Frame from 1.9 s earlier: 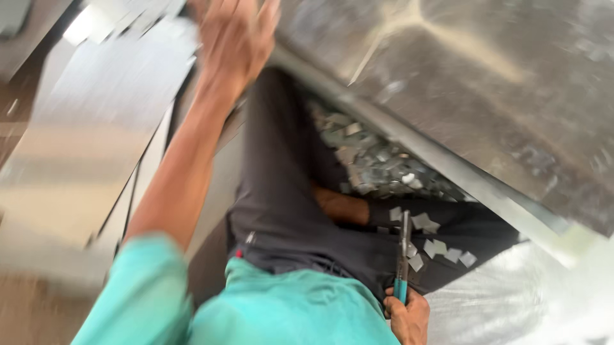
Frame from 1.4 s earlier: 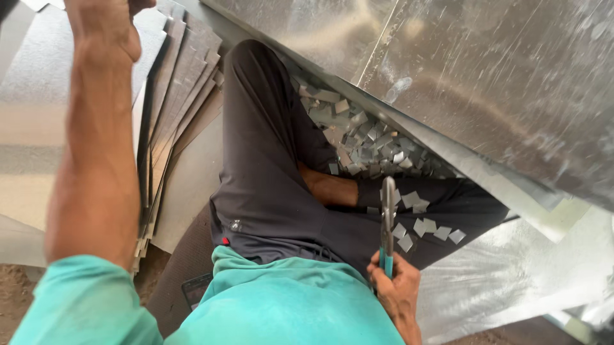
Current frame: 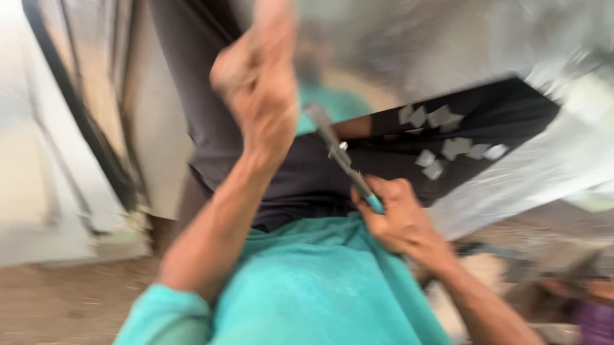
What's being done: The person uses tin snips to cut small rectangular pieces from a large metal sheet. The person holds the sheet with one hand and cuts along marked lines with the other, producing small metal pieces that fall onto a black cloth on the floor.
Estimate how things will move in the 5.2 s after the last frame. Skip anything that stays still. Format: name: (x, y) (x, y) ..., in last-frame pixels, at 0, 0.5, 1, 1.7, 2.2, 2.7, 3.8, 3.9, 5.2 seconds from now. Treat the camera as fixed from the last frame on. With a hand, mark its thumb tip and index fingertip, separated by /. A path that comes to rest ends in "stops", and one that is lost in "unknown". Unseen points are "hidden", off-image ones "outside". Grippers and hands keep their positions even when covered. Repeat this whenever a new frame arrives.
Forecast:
teal-handled tin snips: (342, 159) (427, 168) (422, 162) (404, 166) (387, 153) (378, 155) (425, 188) (425, 187) (378, 153)
shiny scratched metal sheet: (413, 48) (305, 78) (309, 68) (438, 64) (478, 79) (456, 95) (421, 68) (404, 60) outside
left hand: (280, 17)/(283, 71) (429, 121)/(428, 108) (423, 121)/(418, 113) (309, 99)/(303, 88) (363, 114)/(365, 106) (367, 45)/(349, 79) (505, 141)/(494, 126) (491, 129)/(481, 119) (269, 48)/(272, 38)
right hand: (370, 201)/(363, 198) (398, 230)/(387, 198) (411, 210)/(403, 196) (401, 228)/(385, 207) (387, 227)/(370, 194) (390, 208)/(385, 205) (425, 234)/(419, 230) (429, 236)/(425, 235) (384, 213)/(367, 195)

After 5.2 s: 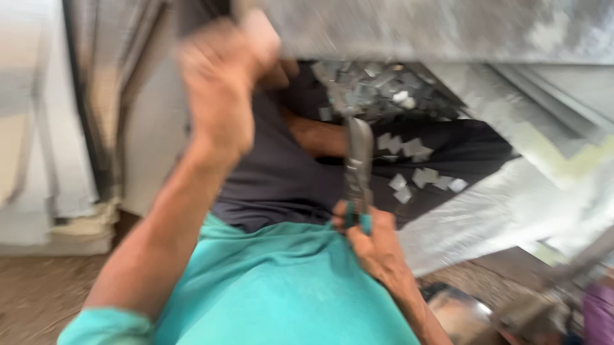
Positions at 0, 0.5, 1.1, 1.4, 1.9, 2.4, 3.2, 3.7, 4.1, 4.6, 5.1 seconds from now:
teal-handled tin snips: (357, 174) (338, 150) (329, 151) (411, 197) (410, 192) (391, 181) (375, 195) (368, 180) (364, 176) (415, 236) (412, 231)
shiny scratched metal sheet: (432, 29) (424, 71) (404, 82) (307, 83) (302, 94) (294, 81) (446, 111) (446, 124) (406, 112) (363, 100) (361, 101)
left hand: (274, 63)/(278, 57) (301, 101)/(303, 90) (284, 23)/(280, 68) (375, 125)/(358, 142) (409, 152)/(409, 141) (420, 118)/(408, 116) (329, 130)/(330, 124) (346, 140)/(350, 135) unknown
right hand: (357, 231)/(343, 212) (336, 220)/(322, 188) (346, 206)/(338, 204) (389, 239)/(379, 218) (387, 242)/(381, 216) (400, 232)/(399, 229) (371, 251)/(357, 228) (363, 243)/(352, 217) (365, 229)/(356, 224) (376, 272)/(376, 243) (377, 258)/(374, 243)

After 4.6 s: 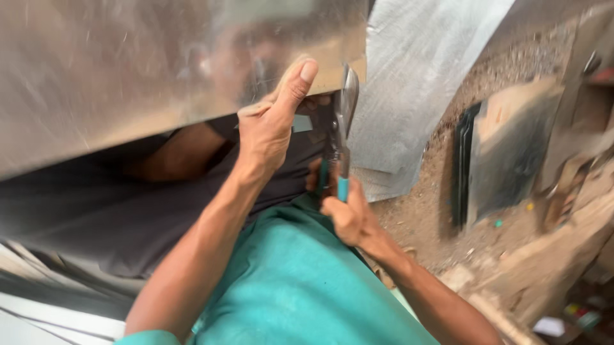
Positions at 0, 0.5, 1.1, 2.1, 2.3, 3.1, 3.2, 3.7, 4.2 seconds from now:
teal-handled tin snips: (342, 134) (338, 129) (343, 147) (308, 98) (283, 110) (195, 144) (195, 144) (303, 126) (309, 118)
shiny scratched metal sheet: (163, 67) (155, 77) outside (413, 17) stops
matte grey metal sheet: hidden hidden hidden hidden outside (1, 74) outside (93, 115) (129, 111)
left hand: (309, 72)/(305, 56) (315, 80)/(315, 61) (296, 52)/(291, 41) unknown
right hand: (330, 205)/(315, 175) (323, 190)/(315, 176) (334, 159)/(336, 150) (335, 145)/(334, 139) (309, 160)/(306, 157) (248, 189)/(234, 182) (246, 184)/(237, 183) (321, 177)/(304, 160) (319, 189)/(301, 162)

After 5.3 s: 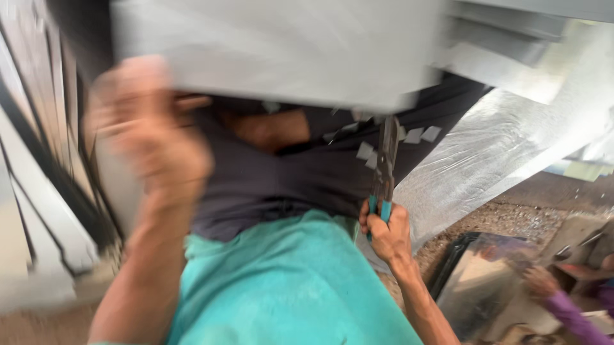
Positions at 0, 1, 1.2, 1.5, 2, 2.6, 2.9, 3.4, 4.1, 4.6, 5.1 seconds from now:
teal-handled tin snips: (385, 168) (337, 158) (336, 162) (398, 204) (405, 199) (397, 189) (378, 182) (371, 175) (310, 152) (310, 146) (327, 162)
matte grey metal sheet: (283, 48) (380, 71) (380, 91) (351, 88) (369, 78) (353, 57) (303, 13) outside (309, 17) (286, 34) (281, 61)
left hand: (166, 54)/(180, 42) (302, 70)/(295, 81) (279, 54)/(287, 80) (386, 119)/(372, 139) (429, 146)/(429, 134) (413, 135)/(414, 120) (415, 137)/(405, 123) (442, 97)/(440, 64) (216, 101)/(214, 89) (219, 111)/(221, 106) (228, 78)/(245, 109)
right hand: (370, 216)/(360, 212) (338, 211)/(332, 210) (346, 217)/(344, 214) (376, 247)/(367, 224) (367, 242)/(368, 208) (382, 227)/(389, 216) (366, 212)/(364, 206) (360, 199)/(355, 195) (329, 223)/(306, 194) (336, 203)/(318, 189) (361, 201)/(349, 190)

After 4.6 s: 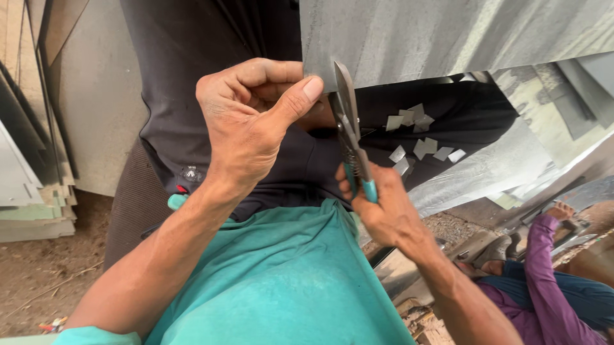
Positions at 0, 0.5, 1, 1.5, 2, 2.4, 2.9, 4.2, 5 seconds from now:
teal-handled tin snips: (351, 136) (350, 152) (400, 188) (401, 178) (404, 186) (375, 182) (380, 172) (402, 216) (351, 182)
matte grey metal sheet: (441, 36) (375, 42) (389, 72) (387, 67) (388, 60) (507, 135) (497, 133) (443, 93) outside
left hand: (311, 84)/(309, 77) (315, 40)/(308, 78) (429, 144)/(425, 130) (426, 143)/(425, 128) (406, 153)/(401, 143) (400, 108)/(400, 97) (389, 128)/(390, 118) (437, 183)/(436, 169) (422, 129)/(419, 102)
right hand: (363, 203)/(344, 181) (373, 200)/(362, 186) (367, 233)/(363, 201) (370, 216)/(365, 210) (381, 221)/(377, 213) (362, 236)/(350, 216) (370, 230)/(358, 202) (370, 245)/(373, 226) (343, 210)/(338, 202)

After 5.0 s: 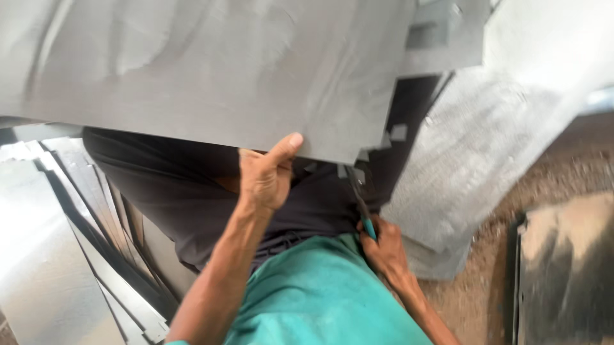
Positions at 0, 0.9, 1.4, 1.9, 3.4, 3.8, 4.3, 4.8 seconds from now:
teal-handled tin snips: (361, 203) (381, 179) (367, 163) (303, 192) (394, 204) (388, 198) (415, 218) (371, 230)
matte grey metal sheet: (211, 67) (484, 147) stops
matte grey metal sheet: hidden outside outside (215, 82) (264, 138) (258, 143) (242, 144) (236, 137)
left hand: (302, 140)/(289, 125) (305, 133)/(310, 113) outside (187, 189)/(189, 177) (359, 156)/(365, 149) (357, 159)/(362, 149) (382, 137)/(385, 146) (346, 169)/(339, 149)
right hand: (368, 232)/(363, 228) (378, 222)/(378, 218) (384, 205)/(381, 202) (340, 244)/(315, 224) (389, 264)/(376, 236) (386, 249)/(378, 236) (421, 237)/(419, 227) (400, 258)/(409, 236)

